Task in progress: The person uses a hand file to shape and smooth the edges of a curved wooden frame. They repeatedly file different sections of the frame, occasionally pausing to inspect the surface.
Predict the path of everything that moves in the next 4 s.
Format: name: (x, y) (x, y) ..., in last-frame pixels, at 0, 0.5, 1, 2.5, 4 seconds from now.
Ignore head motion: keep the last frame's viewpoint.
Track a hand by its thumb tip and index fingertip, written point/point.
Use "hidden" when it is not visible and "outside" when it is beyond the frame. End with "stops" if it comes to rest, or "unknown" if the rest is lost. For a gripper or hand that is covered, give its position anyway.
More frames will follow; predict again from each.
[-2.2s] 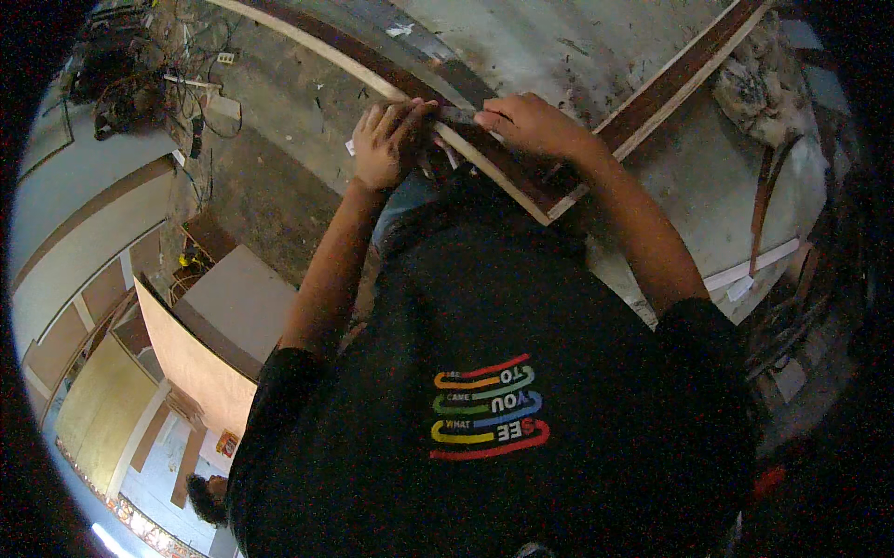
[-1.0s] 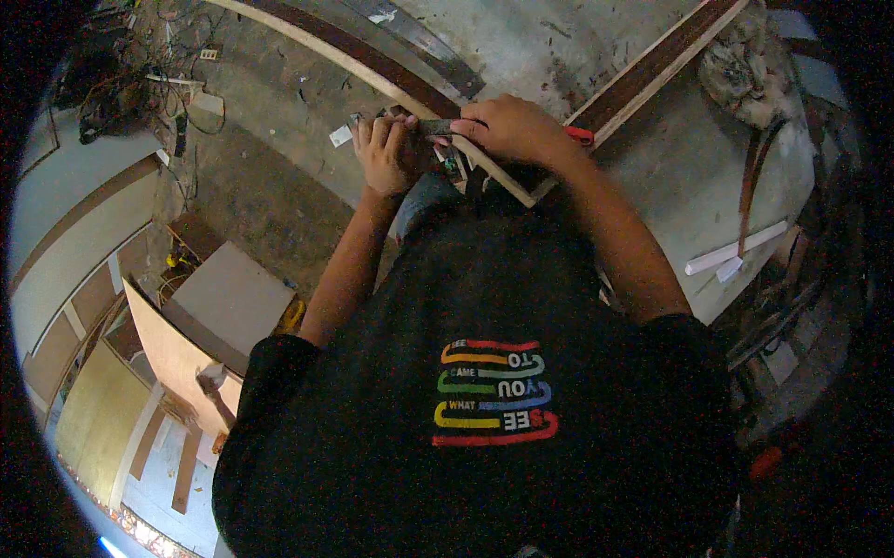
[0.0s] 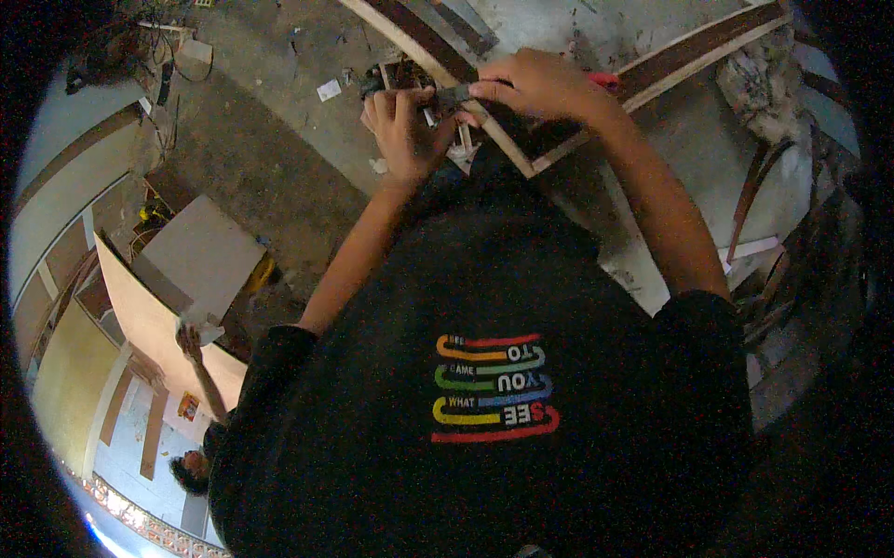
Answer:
metal hand file with red handle: (503, 88) (517, 98) (535, 92) (546, 130) (516, 176)
left hand: (463, 117)/(427, 91) (475, 132)/(451, 97) (483, 140)/(462, 103) (494, 156)/(486, 119) (459, 159)/(457, 143)
right hand: (474, 96)/(495, 93) (487, 104)/(504, 98) (504, 98)/(514, 94) (584, 130)/(606, 114) (547, 198)/(562, 187)

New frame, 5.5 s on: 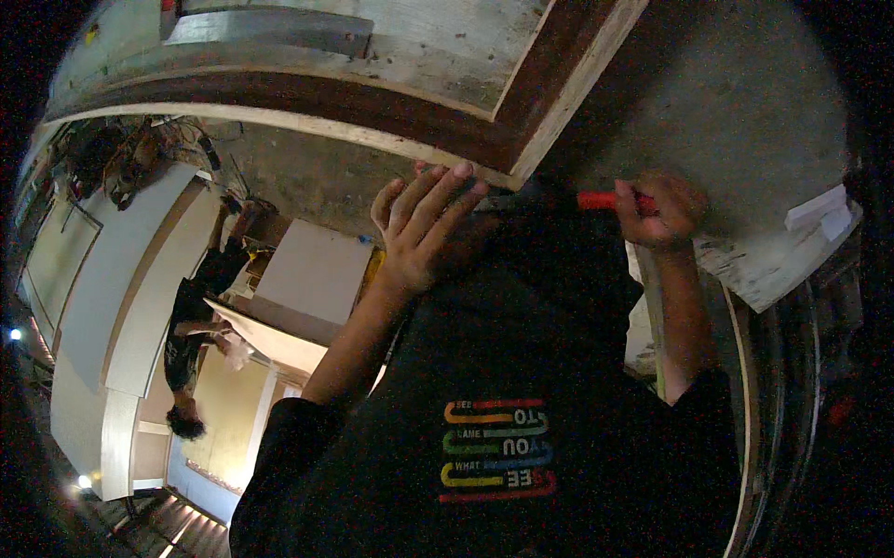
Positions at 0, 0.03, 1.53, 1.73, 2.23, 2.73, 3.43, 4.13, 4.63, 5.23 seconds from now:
metal hand file with red handle: (550, 202) (551, 202) (430, 36) (445, 40) (454, 62) (464, 91) (494, 104) (518, 74) (511, 89) (520, 81)
left hand: (484, 220)/(477, 187) (485, 222)/(477, 187) (396, 148)/(356, 120) (410, 131)/(397, 122) (406, 120)/(400, 120) (404, 160)/(399, 121) (434, 183)/(436, 128) (470, 167)/(470, 142) (472, 195)/(481, 167) (488, 190)/(475, 158)
right hand: (613, 180)/(635, 191) (614, 181)/(634, 192) outside outside (501, 28)/(510, 5) (485, 90)/(477, 68) (478, 110)/(501, 88) (509, 70)/(531, 46) (490, 106)/(512, 80) (499, 86)/(516, 61)

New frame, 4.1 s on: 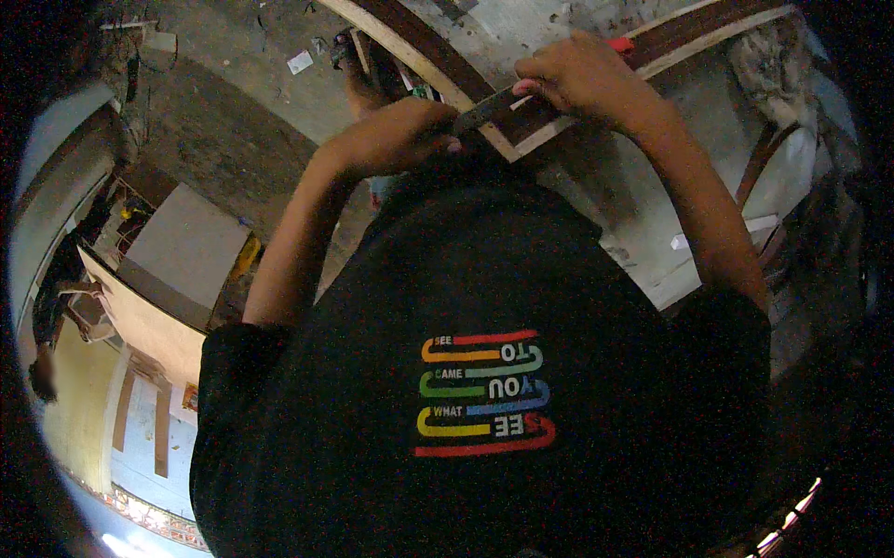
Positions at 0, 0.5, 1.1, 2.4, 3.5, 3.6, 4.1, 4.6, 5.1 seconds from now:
metal hand file with red handle: (520, 92) (508, 101) (516, 97) (509, 93) (482, 126) (492, 122) (506, 139) (509, 121) (515, 164)
left hand: (449, 148)/(450, 130) (440, 172)/(453, 152) (453, 172)/(446, 144) (472, 169)/(418, 140) (444, 196)/(378, 171) (441, 196)/(387, 166) (445, 185)/(396, 150) (451, 190)/(405, 161) (467, 212)/(419, 198)
right hand: (517, 87)/(535, 78) (492, 106)/(509, 94) (505, 94)/(519, 83) (505, 158)/(504, 82) (483, 194)/(506, 117) (480, 176)/(505, 97) (484, 181)/(489, 121) (481, 176)/(503, 109) (503, 172)/(492, 152)

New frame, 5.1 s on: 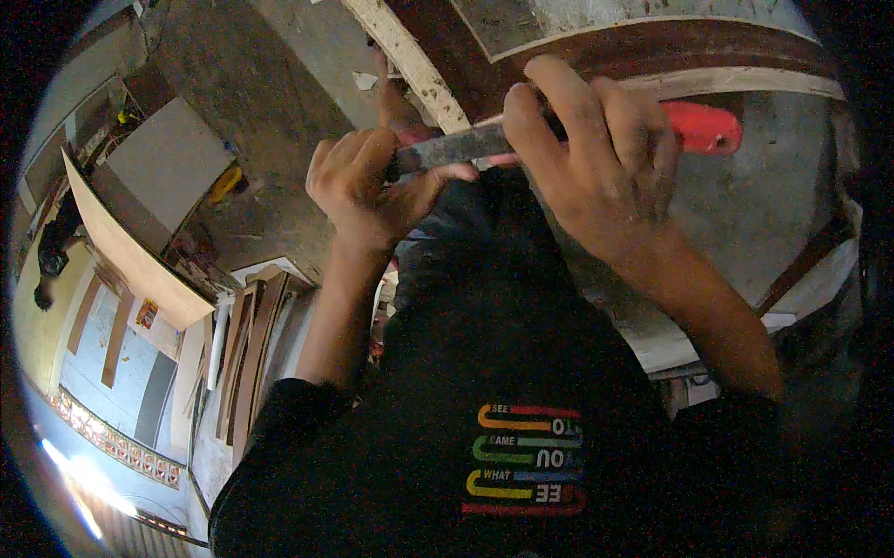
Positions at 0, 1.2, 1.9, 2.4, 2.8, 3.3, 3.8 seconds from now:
metal hand file with red handle: (545, 128) hidden (490, 118) (459, 133) (495, 132) (481, 114) (461, 110)
left hand: (462, 176)/(404, 141) (440, 143)/(458, 65) (435, 72)/(486, 29) (463, 49)/(519, 40) (457, 48)/(513, 37) (472, 52)/(527, 31) (473, 56)/(518, 34)
right hand: (527, 133)/(519, 98) (583, 283)/(581, 276) (496, 137)/(479, 138) (470, 126)/(442, 134) (473, 151)/(439, 158) (473, 120)/(453, 126) (451, 120)/(429, 126)

